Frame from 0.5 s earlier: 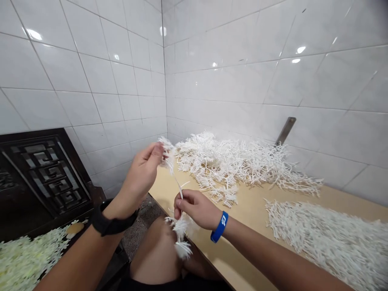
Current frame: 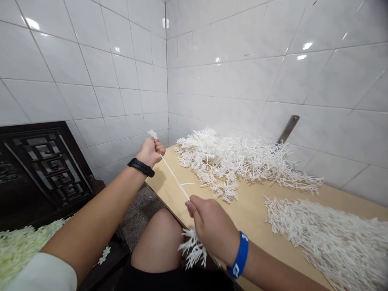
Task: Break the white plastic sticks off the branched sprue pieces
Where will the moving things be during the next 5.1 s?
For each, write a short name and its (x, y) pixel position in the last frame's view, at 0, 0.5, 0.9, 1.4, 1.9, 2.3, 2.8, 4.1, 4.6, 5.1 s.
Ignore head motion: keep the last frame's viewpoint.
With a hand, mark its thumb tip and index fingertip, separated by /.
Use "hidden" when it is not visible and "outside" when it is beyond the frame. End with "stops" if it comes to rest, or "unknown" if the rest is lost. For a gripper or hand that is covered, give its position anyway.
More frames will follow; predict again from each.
long white branched plastic sprue: (184, 192) (230, 188) (259, 219) hidden hidden hidden hidden hidden hidden hidden
white plastic stick cluster: hidden hidden hidden hidden (214, 201) (239, 220) (242, 223) (241, 246) (246, 227) (246, 230)
left hand: (162, 133)/(166, 135) (183, 148)/(183, 156) (177, 147)/(176, 147) (193, 167)/(191, 161) (219, 205)/(221, 206) (199, 187)/(199, 187) (240, 223)/(241, 226) (220, 199)/(221, 207) (247, 235)/(248, 212) (247, 236)/(249, 216)
right hand: (187, 203)/(194, 219) (224, 179)/(233, 194) (252, 218)/(263, 233) (235, 157)/(223, 142) (224, 200)/(221, 195) (241, 215)/(241, 217) (243, 224)/(246, 225) (239, 236)/(249, 258) (244, 225)/(245, 239) (245, 226)/(249, 243)

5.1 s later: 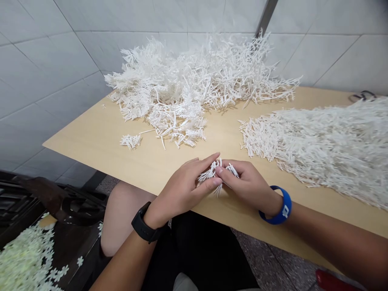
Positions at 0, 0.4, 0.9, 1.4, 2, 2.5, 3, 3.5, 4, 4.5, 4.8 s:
white plastic stick cluster: (218, 171) (217, 174) (216, 173) (218, 174) (216, 175) (210, 180) (209, 176) (212, 179) (216, 173) (217, 176) (215, 177)
left hand: (220, 178)/(220, 154) (209, 167)/(217, 160) (219, 181)/(221, 163) (214, 177)/(218, 154) (218, 182)/(220, 157) (216, 182)/(220, 161) (212, 180)/(216, 160) (202, 163)/(213, 180) (213, 173)/(215, 155) (207, 166)/(212, 166) (203, 163)/(202, 187)
right hand: (216, 168)/(223, 183) (214, 172)/(216, 185) (214, 174)/(218, 186) (213, 172)/(221, 185) (214, 174)/(219, 187) (210, 177)/(208, 188) (206, 178)/(208, 186) (209, 178)/(218, 195) (214, 165)/(219, 185) (215, 171)/(222, 188) (212, 174)/(217, 192)

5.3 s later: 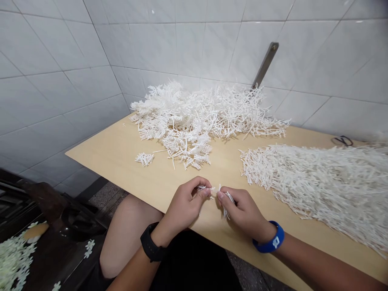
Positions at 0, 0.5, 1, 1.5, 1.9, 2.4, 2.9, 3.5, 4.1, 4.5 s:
white plastic stick cluster: (220, 196) (221, 196) (224, 205) (221, 201) (227, 195) (231, 206) (224, 198) (221, 197) (210, 196) (208, 198)
left hand: (210, 190)/(212, 193) (214, 195)/(213, 198) (202, 181)/(205, 182) (205, 183)/(199, 204) (208, 189)/(217, 185) (198, 178)/(206, 191) (216, 194)/(224, 190) (206, 186)/(216, 175) (209, 188)/(213, 189) (216, 191)/(225, 189)
right hand: (218, 194)/(223, 210) (217, 196)/(219, 208) (225, 203)/(230, 223) (222, 200)/(231, 223) (226, 189)/(229, 211) (226, 200)/(238, 224) (220, 195)/(222, 212) (217, 198)/(210, 214) (217, 192)/(214, 205) (216, 203)/(227, 216)

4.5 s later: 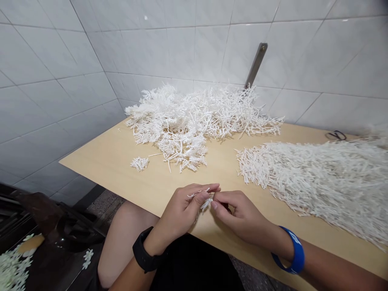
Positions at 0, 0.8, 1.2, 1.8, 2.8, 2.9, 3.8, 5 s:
white plastic stick cluster: (204, 200) (204, 196) (192, 191) (198, 196) (169, 179) (182, 183) (206, 191) (208, 196)
left hand: (211, 192)/(221, 190) (205, 184)/(218, 183) (191, 175)/(208, 171) (195, 177)/(217, 173) (168, 165)/(192, 171) (173, 167)/(199, 164) (203, 179)/(220, 166) (203, 181)/(224, 178)
right hand: (212, 204)/(224, 217) (209, 199)/(220, 216) (212, 194)/(225, 204) (207, 203)/(216, 213) (210, 204)/(229, 221) (211, 198)/(224, 210) (202, 212)/(216, 217) (201, 222)/(216, 234)

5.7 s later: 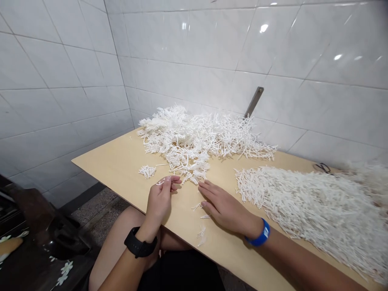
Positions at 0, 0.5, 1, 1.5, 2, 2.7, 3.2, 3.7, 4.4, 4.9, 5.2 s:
white plastic stick cluster: (165, 182) (158, 182) (164, 182) (174, 182) hidden hidden hidden hidden hidden hidden hidden
white plastic stick cluster with thin stem: (147, 171) (147, 171) (147, 171) (147, 171) (147, 171) (147, 171) (190, 187) (207, 201) (210, 205) (197, 202) (201, 204)
left hand: (172, 175)/(180, 179) (167, 175)/(174, 178) (172, 176)/(178, 180) (185, 180)/(184, 179) (244, 155)/(236, 123) (170, 175)/(172, 167) (195, 189)/(191, 187) (208, 194)/(209, 200) (218, 226)/(213, 192) (202, 194)/(202, 217) (207, 201)/(203, 216)
right hand: (205, 205)/(199, 189) (195, 217)/(183, 203) (232, 203)/(222, 188) (203, 234)/(190, 217) (204, 234)/(190, 218) (203, 234)/(189, 218) (211, 217)/(201, 207) (216, 203)/(216, 210) (219, 201)/(220, 209) (217, 208)/(231, 222) (220, 203)/(218, 204)

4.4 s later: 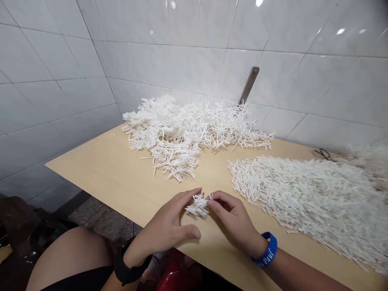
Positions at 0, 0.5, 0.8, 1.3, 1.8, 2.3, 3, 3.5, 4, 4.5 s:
white plastic stick cluster with thin stem: (198, 205) (184, 202) (188, 204) (190, 210) (187, 207) (197, 219) (187, 210) (192, 213) (192, 215) (189, 213)
left hand: (204, 230)/(201, 190) (188, 194)/(189, 219) (194, 201)/(190, 218) (193, 203)/(187, 223) (192, 203)/(191, 221) (201, 218)/(195, 233) (195, 207)/(193, 224) (196, 208)/(192, 230) (199, 212)/(198, 236) (195, 210)/(194, 230)
right hand: (207, 202)/(209, 210) (205, 209)/(221, 223) (209, 202)/(207, 203) (197, 218)/(212, 235) (208, 202)/(226, 219) (202, 214)/(207, 234) (208, 202)/(230, 214) (198, 219)/(196, 233) (194, 222)/(197, 233) (210, 196)/(229, 209)

